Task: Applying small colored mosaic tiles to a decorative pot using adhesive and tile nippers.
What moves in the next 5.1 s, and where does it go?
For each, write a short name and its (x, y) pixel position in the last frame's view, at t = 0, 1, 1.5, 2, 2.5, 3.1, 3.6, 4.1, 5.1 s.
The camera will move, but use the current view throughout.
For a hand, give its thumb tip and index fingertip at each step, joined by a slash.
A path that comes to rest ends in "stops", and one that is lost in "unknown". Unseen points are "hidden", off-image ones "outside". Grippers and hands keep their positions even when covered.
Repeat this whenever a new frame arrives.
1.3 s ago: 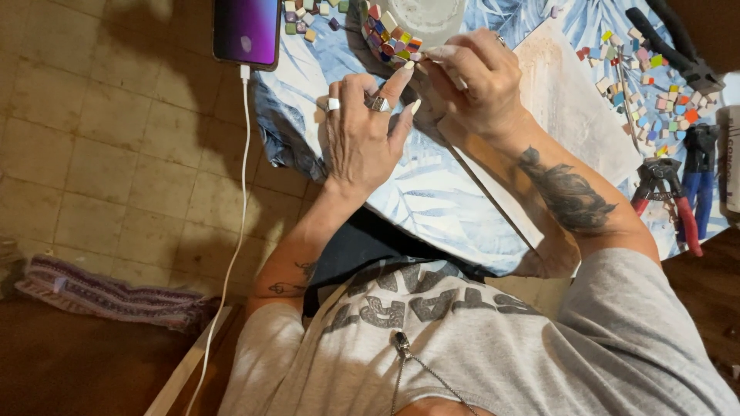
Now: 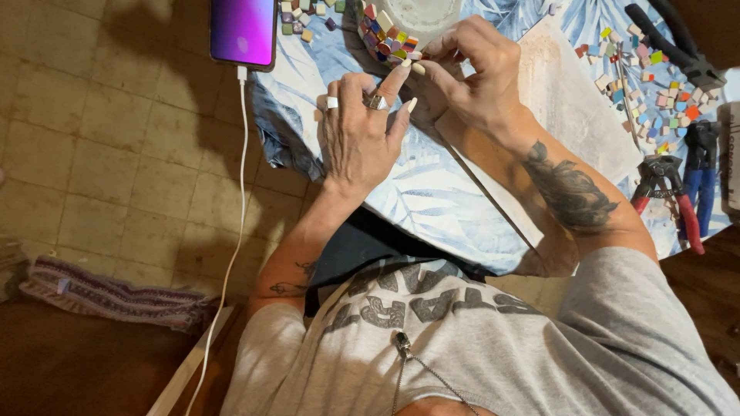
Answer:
round gray pot with mosaic tiles: (408, 23) (408, 23) (408, 23) (408, 23) (408, 23) (408, 23) (408, 23) (405, 24) (493, 122)
left hand: (407, 104)/(404, 66) (406, 106)/(402, 66) (406, 105)/(401, 67) (403, 102)/(391, 71) (402, 102)/(390, 77) (402, 104)/(391, 79) (381, 96)/(367, 121) (366, 94)/(378, 102) (431, 140)/(439, 94)
right hand: (416, 58)/(433, 55) (422, 53)/(435, 60) (426, 50)/(444, 57) (424, 55)/(438, 59) (413, 49)/(451, 58) (418, 52)/(454, 48) unknown

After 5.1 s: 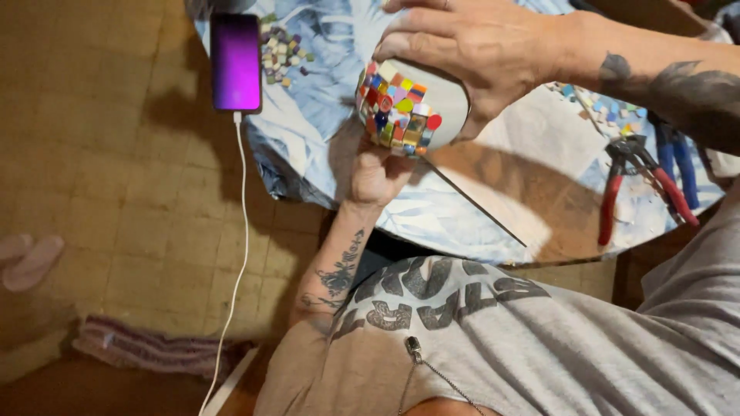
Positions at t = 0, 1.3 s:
round gray pot with mosaic tiles: (413, 106) outside
left hand: (392, 143)/(395, 106) (526, 56)/(560, 37)
right hand: (446, 135)/(382, 55) outside

